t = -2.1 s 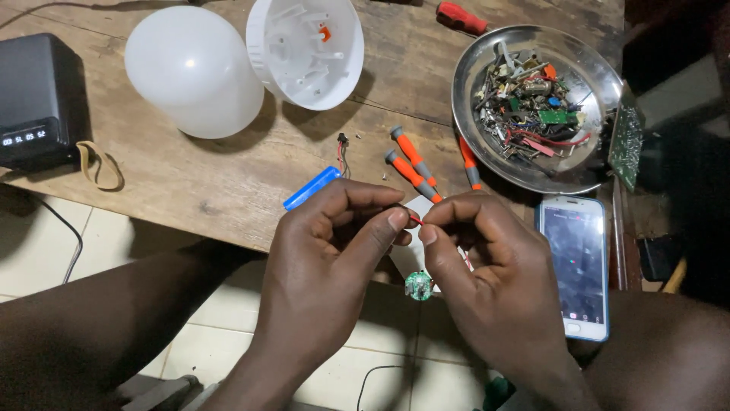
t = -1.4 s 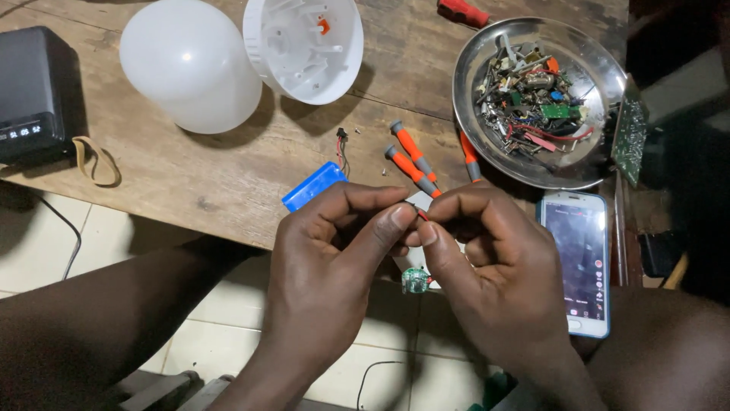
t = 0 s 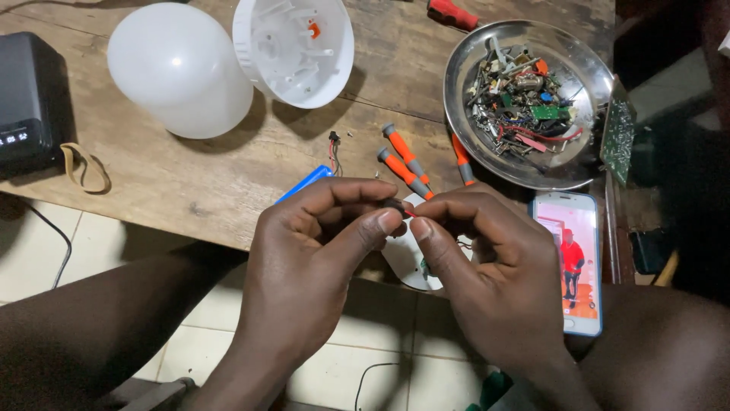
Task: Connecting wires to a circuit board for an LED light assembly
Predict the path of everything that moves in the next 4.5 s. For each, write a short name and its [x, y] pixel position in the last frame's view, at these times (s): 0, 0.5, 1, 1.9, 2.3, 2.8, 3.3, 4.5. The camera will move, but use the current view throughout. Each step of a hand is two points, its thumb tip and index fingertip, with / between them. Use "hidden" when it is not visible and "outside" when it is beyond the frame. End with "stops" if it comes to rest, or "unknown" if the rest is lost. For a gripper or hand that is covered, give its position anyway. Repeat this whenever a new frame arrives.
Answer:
blue battery pack with connector lead: [306, 184] [306, 184] [306, 184] [324, 166] [337, 195] hidden hidden [352, 220]
small green circuit board with wires and connector: [427, 269] [426, 278] [428, 272] [470, 288] [461, 288] hidden hidden [437, 280]
left hand: [396, 218]/[394, 192] [408, 231]/[408, 218] [411, 223]/[418, 209] [344, 161]/[328, 135] [346, 154]/[352, 139] [377, 198]/[400, 181] [392, 214]/[406, 199] [395, 223]/[396, 219]
right hand: [417, 221]/[416, 220] [427, 226]/[423, 232] [429, 226]/[432, 207] [461, 230]/[459, 219] [457, 233]/[453, 222] [439, 228]/[432, 222] [447, 217]/[446, 209] [440, 227]/[435, 219]

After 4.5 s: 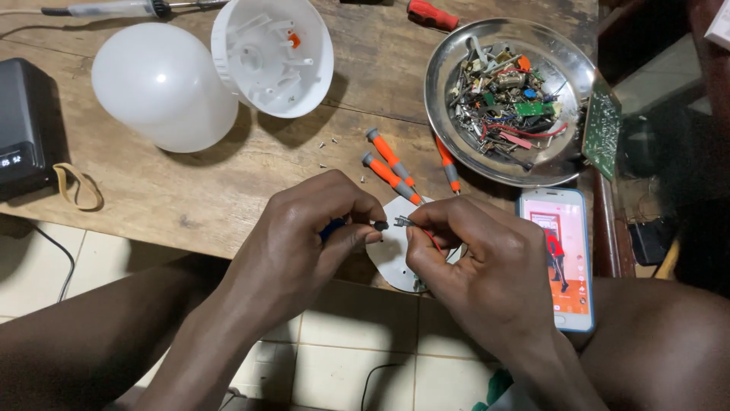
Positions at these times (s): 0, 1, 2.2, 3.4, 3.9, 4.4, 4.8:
small green circuit board with wires and connector: [419, 284] hidden hidden hidden [402, 295] [410, 285] [409, 278]
left hand: [374, 230]/[375, 226] [364, 237]/[374, 233] stops
right hand: [420, 232]/[414, 224] [408, 239]/[410, 235] [409, 239]/[410, 237] [402, 241]/[402, 241] [407, 242]/[402, 243] [412, 232]/[409, 224] [418, 237]/[418, 206]

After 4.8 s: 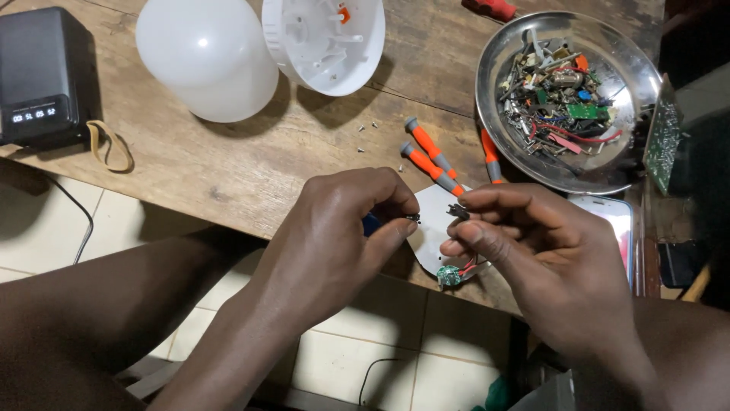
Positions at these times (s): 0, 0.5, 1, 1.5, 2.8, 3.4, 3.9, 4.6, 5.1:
small green circuit board with wires and connector: [448, 275] [448, 272] [457, 286] [463, 273] hidden [451, 283] [453, 279] [455, 280] [448, 284]
left hand: [404, 228]/[405, 222] [406, 230]/[413, 224] [401, 231]/[416, 224] [405, 226]/[416, 211] [404, 233]/[408, 225] [409, 227]/[406, 217] [409, 223]/[410, 211] [408, 225]/[400, 217] [409, 233]/[407, 228]
right hand: [464, 233]/[465, 201] [481, 227]/[477, 208] [480, 229]/[473, 216] [463, 224]/[458, 214] [446, 229]/[442, 223] [453, 224]/[448, 218] [453, 224]/[451, 214] [451, 227]/[445, 219] [441, 234]/[434, 230]

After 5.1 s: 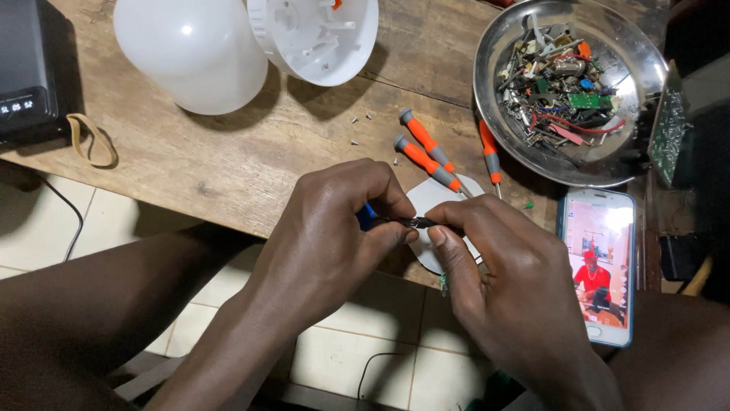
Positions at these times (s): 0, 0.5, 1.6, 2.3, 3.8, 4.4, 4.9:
blue battery pack with connector lead: [366, 215] [310, 191] [358, 219] [353, 245] stops
small green circuit board with wires and connector: [445, 282] [443, 290] [450, 283] [438, 292] [440, 230] [373, 171] [353, 150]
round white LED panel: [443, 224] [443, 224] [443, 224] [443, 224] [443, 224] [443, 224] [426, 220]
left hand: [404, 229]/[402, 224] [392, 225]/[402, 228] [344, 243]/[355, 210] [410, 276]/[396, 264] [450, 245]/[450, 210] [381, 175]/[382, 161] [360, 159]/[360, 145]
right hand: [437, 230]/[430, 226] [433, 238]/[430, 235] [443, 230]/[440, 217] [498, 224]/[493, 211] [468, 232]/[469, 218] [420, 292]/[446, 249] [454, 245]/[458, 236]

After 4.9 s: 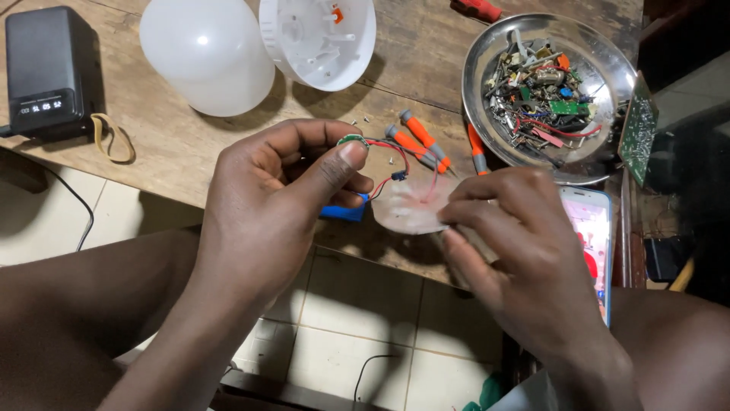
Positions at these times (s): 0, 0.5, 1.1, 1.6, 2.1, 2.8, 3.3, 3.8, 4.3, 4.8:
small green circuit board with wires and connector: [351, 140] [360, 151] [367, 158] [369, 163] [365, 158] [363, 158] [358, 156] [361, 161] [375, 180] [362, 166]
round white LED panel: [415, 204] [445, 219] [449, 229] [448, 228] [456, 227] [485, 225] stops
left hand: [357, 148]/[358, 139] [368, 156]/[372, 152] [374, 164]/[379, 162] [378, 168]/[378, 163] [372, 163]/[374, 161] [372, 164]/[374, 165] [368, 162]/[370, 149] [369, 164]/[368, 155] [380, 187]/[381, 175] [365, 170]/[371, 169]
right hand: [440, 227]/[444, 220] [481, 198]/[478, 175] [479, 193]/[469, 175] [480, 192]/[469, 177] [490, 189]/[478, 172] [509, 184]/[504, 163] [510, 182]/[507, 164] stops

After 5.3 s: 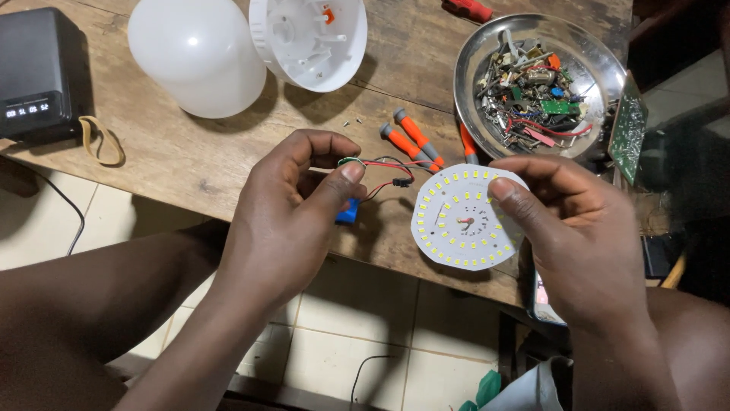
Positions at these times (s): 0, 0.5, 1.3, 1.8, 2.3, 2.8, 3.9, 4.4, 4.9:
small green circuit board with wires and connector: [349, 162] [353, 158] [358, 162] [358, 160] [358, 158] [358, 155] [372, 183] [391, 213] hidden
round white LED panel: [468, 217] [453, 217] [449, 214] [457, 220] [462, 221] [463, 218] [448, 234] [424, 218] [424, 218]
left hand: [356, 167]/[356, 155] [355, 163]/[357, 158] [363, 166]/[365, 166] [361, 168]/[363, 173] [363, 164]/[365, 170] [364, 161]/[364, 165] [382, 191]/[378, 175] [389, 230]/[391, 206] [382, 283]/[420, 259]
right hand: [495, 185]/[493, 167] [482, 195]/[473, 172] [482, 196]/[478, 169] [487, 192]/[476, 171] [494, 191]/[480, 170] [495, 191]/[484, 169] [483, 271]/[477, 267] [450, 279]/[502, 272] [433, 218]/[432, 212]

